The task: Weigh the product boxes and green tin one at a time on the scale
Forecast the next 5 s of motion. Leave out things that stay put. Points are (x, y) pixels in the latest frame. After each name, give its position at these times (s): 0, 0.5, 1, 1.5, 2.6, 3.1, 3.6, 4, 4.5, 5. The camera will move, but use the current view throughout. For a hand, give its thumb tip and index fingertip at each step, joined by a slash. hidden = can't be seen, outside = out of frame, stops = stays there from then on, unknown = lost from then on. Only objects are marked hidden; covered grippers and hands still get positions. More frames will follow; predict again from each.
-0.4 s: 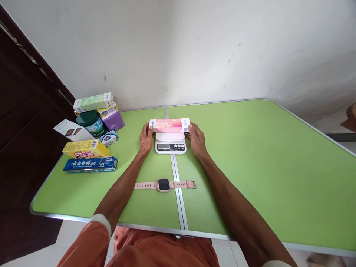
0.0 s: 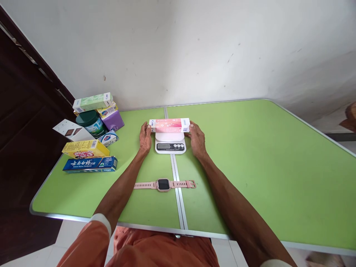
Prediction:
pink and white box: (169, 125) (169, 125) (169, 123) (220, 118) (222, 103) stops
blue toothpaste box: (90, 164) (90, 164) (90, 164) (90, 164) (90, 164) (90, 164) (90, 164) (90, 164) (101, 171) (143, 148)
left hand: (149, 123)/(148, 121) (146, 122)/(146, 119) (162, 128)/(156, 120) (208, 122)/(203, 113) (211, 109)/(215, 107) (217, 112)/(214, 105) (160, 160)/(161, 148) (70, 161)/(58, 156) (86, 178)/(76, 171) (121, 161)/(112, 150)
right hand: (191, 124)/(185, 120) (192, 124)/(186, 120) (186, 124)/(185, 117) (243, 116)/(239, 114) (230, 106)/(239, 100) unknown

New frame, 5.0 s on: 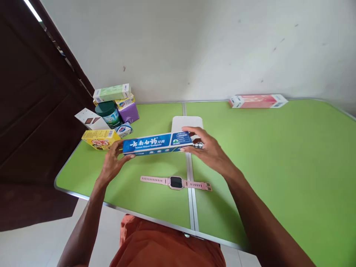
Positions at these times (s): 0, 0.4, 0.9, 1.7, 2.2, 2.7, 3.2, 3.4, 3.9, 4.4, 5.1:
blue toothpaste box: (158, 143) (189, 124) (189, 124) (189, 124) (189, 124) (189, 124) (189, 124) (188, 124) (209, 114) (270, 119) (273, 112)
left hand: (135, 154)/(127, 142) (170, 128)/(162, 119) (157, 121)/(160, 119) (153, 121)/(156, 119) (154, 121)/(156, 119) (155, 121)/(156, 119) (169, 127)/(157, 112) (171, 132)/(163, 111) (186, 121)/(180, 106) (246, 127)/(233, 114) (248, 122)/(239, 109)
right hand: (181, 147)/(180, 131) (208, 129)/(214, 116) (237, 121)/(219, 120) (231, 125)/(213, 125) (230, 124)/(213, 126) (230, 124)/(212, 125) (235, 124)/(216, 123) (229, 124)/(217, 121) (250, 114)/(235, 116) (326, 113)/(303, 123) (311, 113)/(307, 112)

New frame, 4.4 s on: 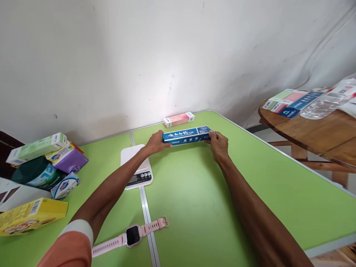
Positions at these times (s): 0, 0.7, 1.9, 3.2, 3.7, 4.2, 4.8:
blue toothpaste box: (186, 136) (189, 128) (185, 125) stops
yellow snack box: (31, 217) (31, 217) (31, 217) (53, 213) (126, 154) (131, 153) (131, 153)
left hand: (175, 147)/(165, 138) (178, 140)/(169, 131) unknown
right hand: (208, 127)/(205, 134) (207, 125)/(205, 124) (178, 145)/(178, 147) (59, 218)/(66, 197) (130, 159)/(135, 146) (155, 150)/(149, 145) (156, 150)/(150, 150)

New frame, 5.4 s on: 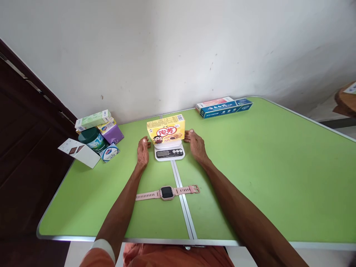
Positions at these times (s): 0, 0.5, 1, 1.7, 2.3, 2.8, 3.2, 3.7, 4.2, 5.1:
yellow snack box: (166, 130) (166, 130) (166, 130) (166, 130) (181, 121) (239, 117) (243, 111) (246, 106) stops
left hand: (143, 139)/(148, 137) (144, 139)/(149, 139) (144, 139)/(150, 139) (149, 137)/(145, 132) (170, 128)/(166, 122) (223, 125)/(219, 119) (225, 121)/(224, 114) (230, 120)/(229, 113) (233, 143)/(231, 141) (115, 162)/(104, 152)
right hand: (191, 129)/(182, 134) (190, 129)/(181, 134) (190, 129)/(181, 134) (187, 129)/(184, 126) (194, 122)/(192, 118) (252, 116)/(249, 115) (250, 117)/(258, 115) (232, 121)/(244, 111) unknown

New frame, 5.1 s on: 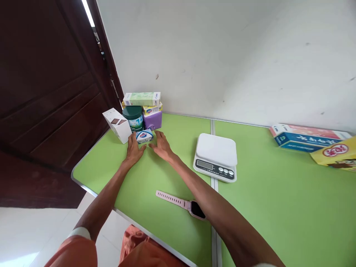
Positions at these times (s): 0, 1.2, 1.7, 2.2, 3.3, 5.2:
white and blue soap box: (145, 136) (219, 143) stops
left hand: (144, 145)/(138, 132) (209, 150)/(209, 135) (195, 129)/(193, 127) (194, 132)/(194, 132) (195, 134)/(198, 137) (199, 136)/(200, 139)
right hand: (149, 145)/(149, 133) (224, 152)/(228, 139) unknown

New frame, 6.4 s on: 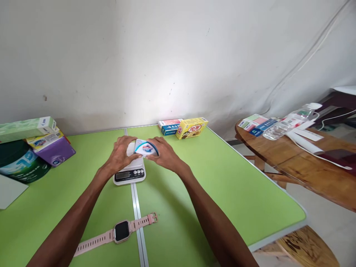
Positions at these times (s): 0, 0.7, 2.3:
white and blue soap box: (144, 148) (194, 119) (173, 121)
left hand: (138, 155)/(137, 140) (181, 131)/(182, 122) (173, 147)/(173, 134)
right hand: (147, 156)/(144, 143) (194, 124)/(193, 117) (164, 139)/(162, 135)

